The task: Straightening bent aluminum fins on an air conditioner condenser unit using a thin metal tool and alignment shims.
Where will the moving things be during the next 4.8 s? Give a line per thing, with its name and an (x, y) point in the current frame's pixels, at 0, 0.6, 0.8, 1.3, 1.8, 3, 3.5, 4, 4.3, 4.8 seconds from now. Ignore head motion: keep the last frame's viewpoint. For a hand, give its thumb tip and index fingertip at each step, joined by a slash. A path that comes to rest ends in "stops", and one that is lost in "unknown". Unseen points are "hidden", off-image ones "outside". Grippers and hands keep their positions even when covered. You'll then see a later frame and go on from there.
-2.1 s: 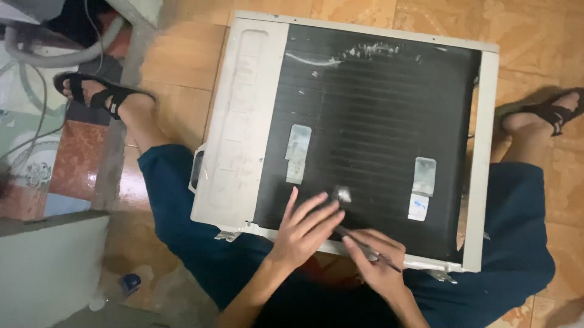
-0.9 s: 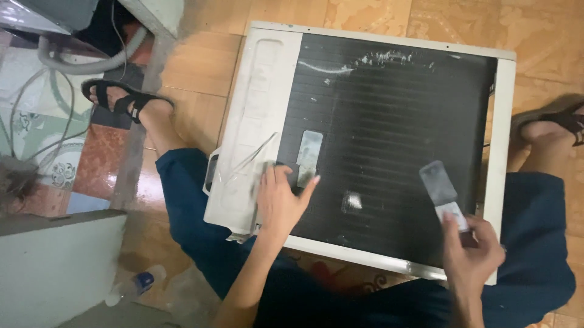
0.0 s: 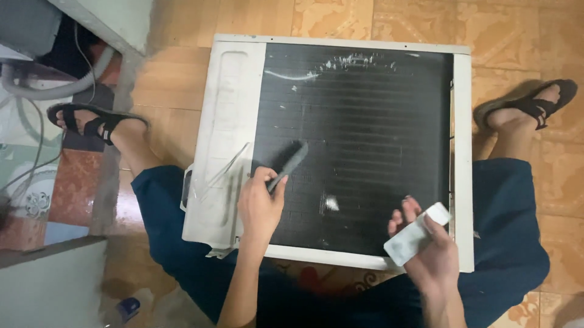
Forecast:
plain gray metal shim: (287, 168) (271, 225) (292, 233) (302, 223) (314, 198) (323, 197) stops
metal shim with white label: (416, 234) (390, 232) (382, 249) (389, 236) (393, 225) (363, 202) (361, 204) (359, 203) stops
left hand: (283, 180)/(273, 179) (254, 195)/(256, 204) (272, 211)/(280, 207) (309, 224)/(307, 204) (318, 199)/(322, 184) (324, 195)/(325, 193) stops
right hand: (425, 217)/(412, 198) (383, 224)/(365, 216) (383, 234)/(358, 239) (383, 229)/(367, 222) (370, 227)/(373, 213) (344, 207)/(348, 194) (344, 205)/(346, 197) (340, 203)/(344, 197) (339, 198)/(346, 195) (342, 199)/(344, 192)

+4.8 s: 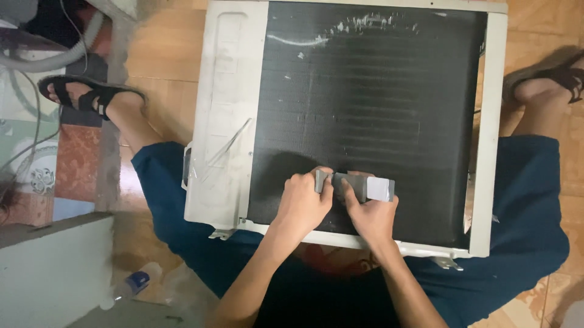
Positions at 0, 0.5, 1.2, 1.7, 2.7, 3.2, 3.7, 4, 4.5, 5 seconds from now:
plain gray metal shim: (322, 180) (322, 182) (325, 181) (323, 180) (330, 181) (322, 174) (327, 181) (334, 184) (263, 195) (258, 194)
metal shim with white label: (363, 188) (368, 187) (370, 188) (369, 184) (368, 185) (402, 189) (398, 189) (396, 189) (452, 201) (425, 226)
left hand: (326, 180)/(329, 177) (329, 180)/(330, 179) (329, 178)/(323, 187) (329, 179)/(320, 195) (334, 177)/(329, 197) (332, 167)/(327, 173) (335, 174)/(330, 173) (339, 185)/(335, 181) (267, 201)/(277, 186) (217, 173)/(206, 155)
right hand: (346, 184)/(349, 176) (346, 185)/(348, 176) (346, 187)/(349, 179) (350, 183)/(353, 175) (349, 183)/(349, 175) (375, 183)/(378, 176) (373, 183)/(378, 177) (370, 183)/(375, 178) (430, 192)/(442, 171) (413, 236)/(407, 205)

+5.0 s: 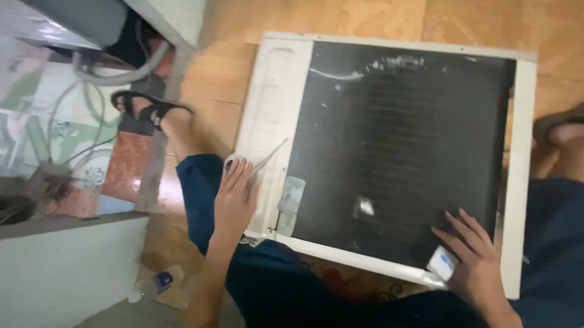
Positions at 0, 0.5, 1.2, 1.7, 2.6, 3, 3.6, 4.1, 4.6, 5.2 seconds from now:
thin metal tweezers: (264, 162) (276, 164) (411, 236) (398, 241) (400, 241) (410, 227) (402, 235) (397, 242) (395, 243) (394, 245)
left hand: (257, 183)/(250, 166) (269, 180)/(268, 176) (350, 219)/(351, 215) (345, 218)/(346, 214) stops
right hand: (440, 266)/(435, 233) (454, 281)/(441, 239) (384, 224)/(393, 217) (379, 223)/(382, 218) (377, 223)/(373, 215) (384, 219)/(384, 212) (379, 219)/(377, 216) (380, 224)/(376, 220) stops

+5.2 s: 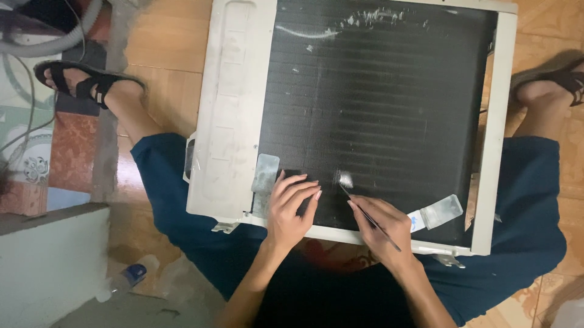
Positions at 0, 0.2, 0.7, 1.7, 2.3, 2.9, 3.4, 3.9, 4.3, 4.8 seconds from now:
thin metal tweezers: (370, 218) (369, 218) (358, 219) (359, 222) (385, 223) (402, 149) stops
plain gray metal shim: (264, 185) (264, 185) (264, 185) (264, 185) (264, 185) (264, 185) (254, 183) (245, 174) (246, 187) (328, 203)
metal shim with white label: (430, 215) (430, 215) (430, 215) (430, 215) (430, 215) (430, 215) (421, 224) (420, 231) (429, 234) (402, 223)
left hand: (318, 194)/(320, 188) (317, 192)/(320, 188) (318, 192)/(320, 188) (316, 192)/(319, 187) (281, 182)/(280, 176) (283, 197)/(253, 192) (258, 195)/(245, 181) (233, 184)/(230, 176) (238, 195)/(234, 188) (306, 189)/(307, 186)
right hand: (355, 203)/(351, 198) (354, 203)/(351, 198) (347, 205)/(342, 200) (347, 202)/(344, 197) (374, 202)/(375, 197) (405, 164)/(416, 149) (412, 242)/(423, 214) (409, 241)/(432, 225) (425, 238)/(427, 230) (399, 215)/(391, 207)

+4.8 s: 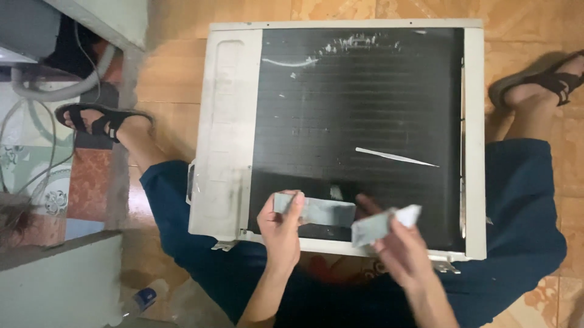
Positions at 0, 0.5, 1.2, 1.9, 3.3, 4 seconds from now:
plain gray metal shim: (314, 210) (291, 215) (310, 183) (320, 187) (329, 194) (330, 190)
metal shim with white label: (386, 225) (384, 213) (405, 219) (402, 219) (394, 209) (372, 191)
left hand: (298, 199)/(300, 197) (297, 210)/(310, 193) (323, 181)/(323, 172) (326, 183)/(327, 175) (330, 193)/(331, 191) (330, 185)/(329, 183)
right hand: (393, 220)/(385, 213) (396, 210)/(383, 196) (403, 219)/(395, 202) (389, 225)/(390, 206) (363, 210)/(368, 198) (350, 196)/(350, 186)

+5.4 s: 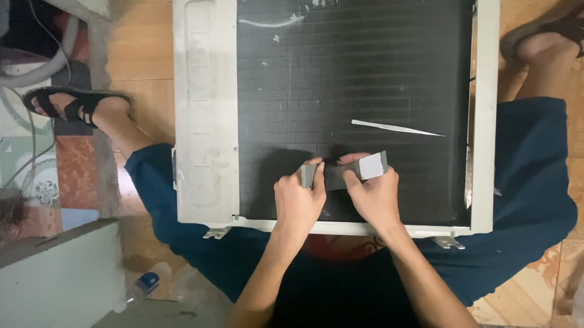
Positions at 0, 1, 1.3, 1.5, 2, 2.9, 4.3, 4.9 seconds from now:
metal shim with white label: (357, 169) (355, 172) (353, 168) (351, 171) (350, 175) (350, 173) (351, 177) (349, 181)
right hand: (351, 175)/(342, 163) (348, 178)/(338, 166) (346, 173)/(336, 163) (343, 176)/(335, 166) (342, 171)/(336, 161) (344, 170)/(335, 163) (342, 169)/(336, 162) (339, 168)/(333, 165)

